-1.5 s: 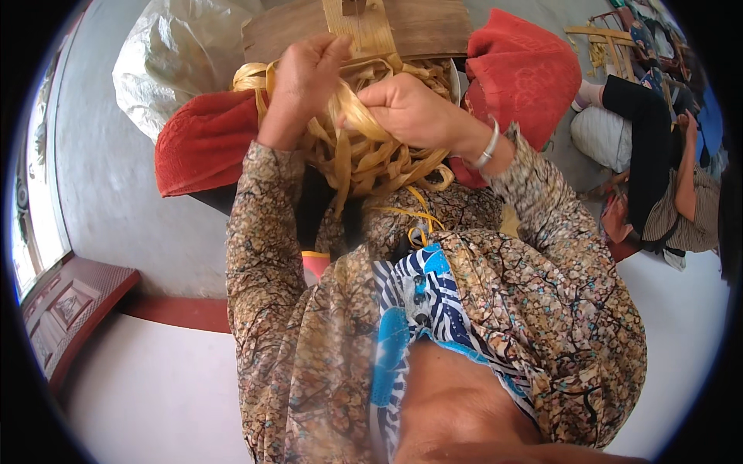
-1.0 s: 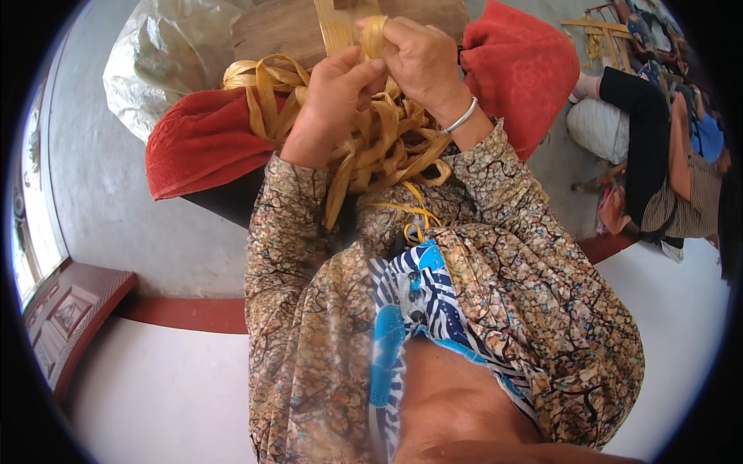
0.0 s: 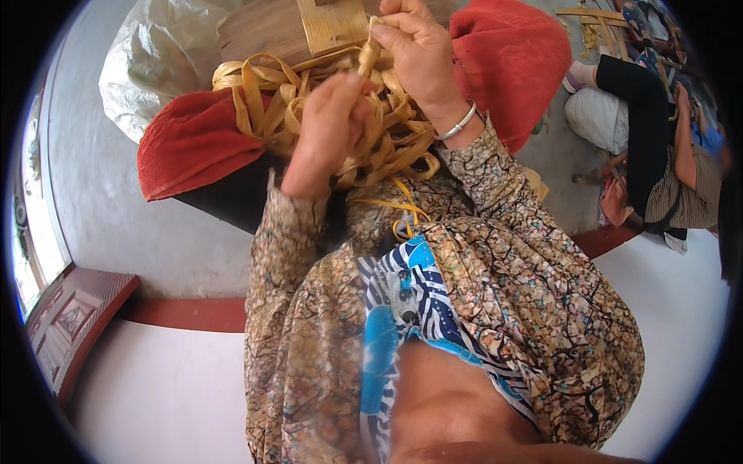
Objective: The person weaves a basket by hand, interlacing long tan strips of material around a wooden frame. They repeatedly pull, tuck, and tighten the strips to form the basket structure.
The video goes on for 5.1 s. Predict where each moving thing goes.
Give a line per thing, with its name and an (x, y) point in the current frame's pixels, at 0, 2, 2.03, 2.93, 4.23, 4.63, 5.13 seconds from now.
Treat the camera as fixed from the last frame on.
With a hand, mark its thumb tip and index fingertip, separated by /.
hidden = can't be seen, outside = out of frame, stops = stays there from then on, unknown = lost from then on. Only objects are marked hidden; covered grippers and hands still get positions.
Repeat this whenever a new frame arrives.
long tan strip: (368, 55) (365, 15) (362, 17) (366, 43) (359, 62) (360, 70) (337, 12)
left hand: (354, 77)/(369, 95) (360, 30)/(373, 34) (363, 31)/(375, 32) (368, 47)/(357, 38) (357, 69)/(352, 72) (350, 66)/(354, 72) (313, 15)/(319, 17)
right hand: (374, 30)/(368, 26) (353, 10)/(334, 14) (353, 13)/(337, 13) (360, 54)/(352, 50) (366, 58)/(353, 45) (378, 74)/(370, 63) (357, 7)/(355, 8)

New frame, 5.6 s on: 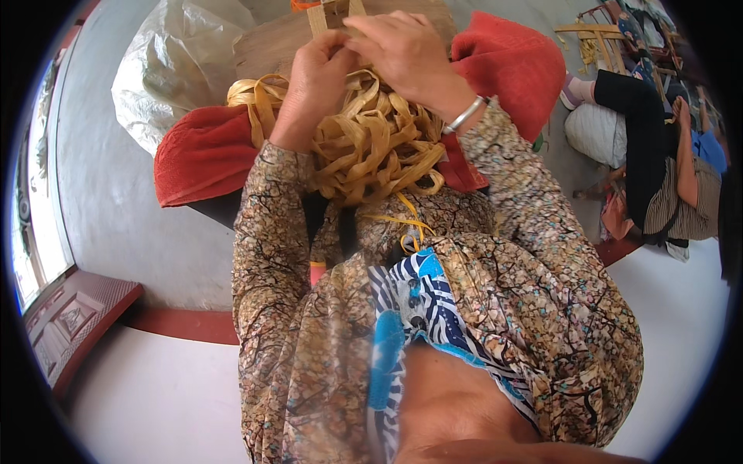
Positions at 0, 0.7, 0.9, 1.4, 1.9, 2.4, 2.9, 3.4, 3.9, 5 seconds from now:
long tan strip: (352, 35) (367, 50) (367, 53) (378, 82) (362, 67) (345, 70) (332, 73) (352, 71) (349, 80) (357, 74)
left hand: (349, 41)/(356, 46) (367, 65)/(378, 61) (372, 72)/(379, 67) (370, 93)/(369, 67) (359, 65)/(371, 80) (310, 63)/(331, 70) (328, 77)/(341, 68) (341, 87)/(338, 85) (352, 86)/(344, 81) (358, 85)/(350, 81)
right hand: (357, 43)/(353, 28) (356, 46)/(342, 38) (364, 58)/(359, 48) (375, 79)/(357, 81) (374, 56)/(371, 58) (378, 79)/(368, 61) (354, 113)/(348, 99) (353, 75)/(350, 72) (354, 70)/(348, 73) (373, 66)/(356, 61)

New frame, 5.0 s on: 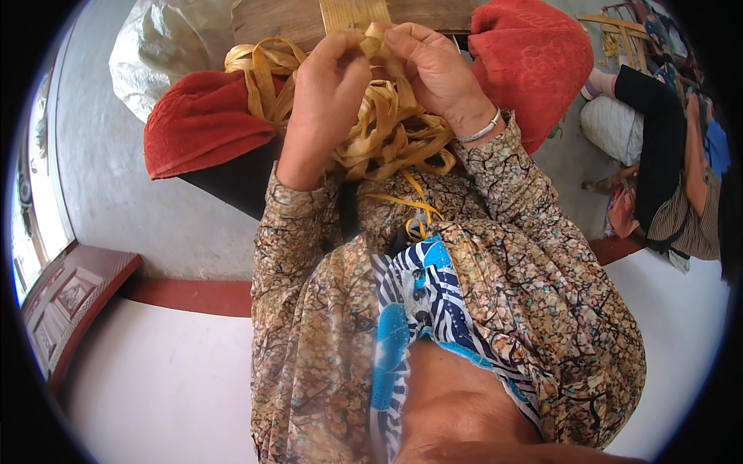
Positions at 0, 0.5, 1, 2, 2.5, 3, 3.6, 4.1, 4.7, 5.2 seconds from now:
long tan strip: (371, 42) (390, 51) (370, 63) (382, 77) (393, 118) (400, 85) (395, 81) (391, 103) (381, 59) outside
left hand: (371, 53)/(362, 48) (365, 52)/(376, 60) (341, 54)/(347, 64) (377, 88)/(368, 89) (383, 125)/(376, 143) (344, 83)/(355, 66) (376, 86)/(379, 58) (370, 107)/(365, 106) (351, 69)/(354, 64) (331, 3)/(334, 3)
right hand: (389, 34)/(370, 27) (379, 59)/(374, 42) (388, 78)/(378, 48) (385, 100)/(364, 74) (408, 119)/(409, 106) (425, 92)/(419, 85) (413, 77)/(403, 71) (418, 94)/(412, 86) (409, 60)/(404, 52) outside

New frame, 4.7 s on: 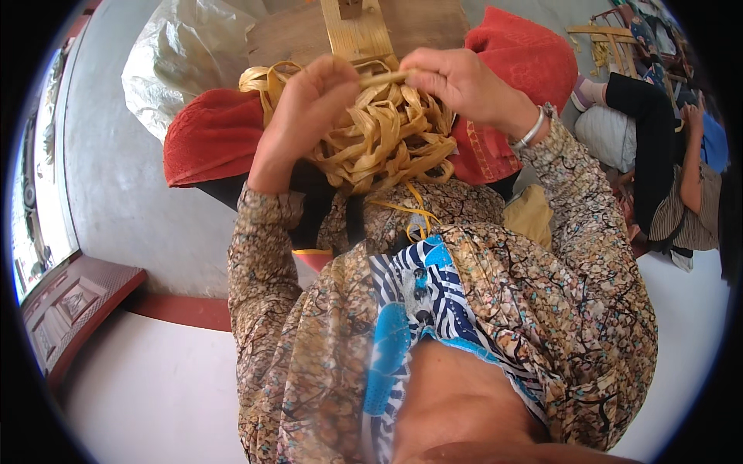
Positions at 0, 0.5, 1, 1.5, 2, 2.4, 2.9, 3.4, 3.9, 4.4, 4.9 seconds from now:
long tan strip: (382, 79) (357, 24) (412, 37) hidden hidden hidden hidden hidden hidden hidden (349, 162)
looped bundle of tan strips: (265, 84) (265, 84) (265, 84) (265, 84) (265, 84) (288, 90) (310, 94) (335, 109) (327, 123) hidden hidden
left hand: (355, 88)/(357, 83) (335, 28)/(338, 27) (329, 43)/(328, 39) (365, 82)/(368, 75) (311, 87)/(307, 82) (241, 60)/(228, 68) (291, 81)/(283, 54) (327, 115)/(327, 100) (283, 117)/(274, 100) (315, 137)/(318, 115) (328, 103)/(321, 98)
right hand: (407, 78)/(403, 72) (378, 19)/(378, 20) (421, 38)/(422, 35) (437, 90)/(437, 88) (424, 92)/(421, 89) (421, 90)/(412, 81) (423, 92)/(418, 84) (454, 106)/(448, 92) (414, 125)/(409, 113) (365, 97)/(351, 88) (376, 162)/(376, 152)

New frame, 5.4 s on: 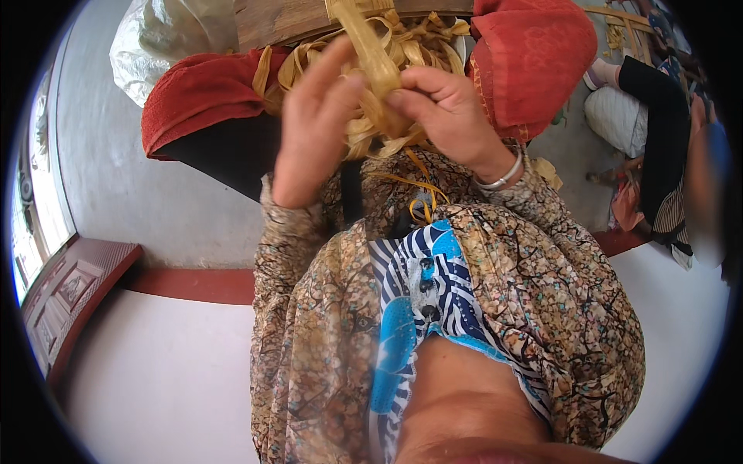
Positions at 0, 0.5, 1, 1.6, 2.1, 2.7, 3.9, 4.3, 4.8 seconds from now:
long tan strip: (374, 58) (476, 131) (434, 49) outside (392, 35) (396, 22) (406, 43) outside (407, 7)
left hand: (355, 67)/(359, 41) (469, 152)/(480, 137) outside (402, 19)/(408, 15) (381, 48)/(383, 22) (390, 37)/(396, 53) (386, 43)/(387, 53) outside outside
right hand: (390, 98)/(384, 100) (469, 123)/(481, 60) outside outside (389, 37)/(373, 40) (396, 1)/outside (415, 35)/(415, 38) outside outside

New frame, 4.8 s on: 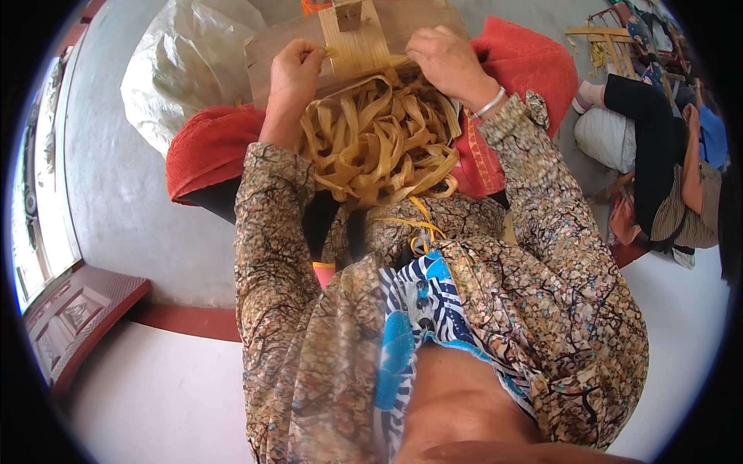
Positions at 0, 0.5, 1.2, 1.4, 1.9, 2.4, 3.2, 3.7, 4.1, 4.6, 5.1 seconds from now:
long tan strip: (398, 59) (365, 84) (374, 77) (386, 91) (388, 72) (385, 82) (381, 80) (356, 45) (383, 66) (387, 90) (393, 100)
left hand: (323, 50)/(322, 52) (349, 85)/(353, 96) (367, 94)/(369, 86) (369, 102)/(376, 79) (385, 90)/(385, 76) (350, 96)/(365, 101) (360, 85)/(368, 90) (337, 47)/(339, 46) (326, 56)/(330, 51) (392, 95)/(391, 93) (383, 115)/(395, 113)
right hand: (408, 51)/(409, 47) (370, 128)/(381, 130) (374, 77)/(377, 72) (379, 85)/(363, 94) (384, 73)/(378, 69) (409, 51)/(404, 53) (395, 80)/(395, 86) (375, 41)/(373, 39) (403, 66)/(393, 53) (399, 109)/(399, 104) (400, 105)/(399, 80)

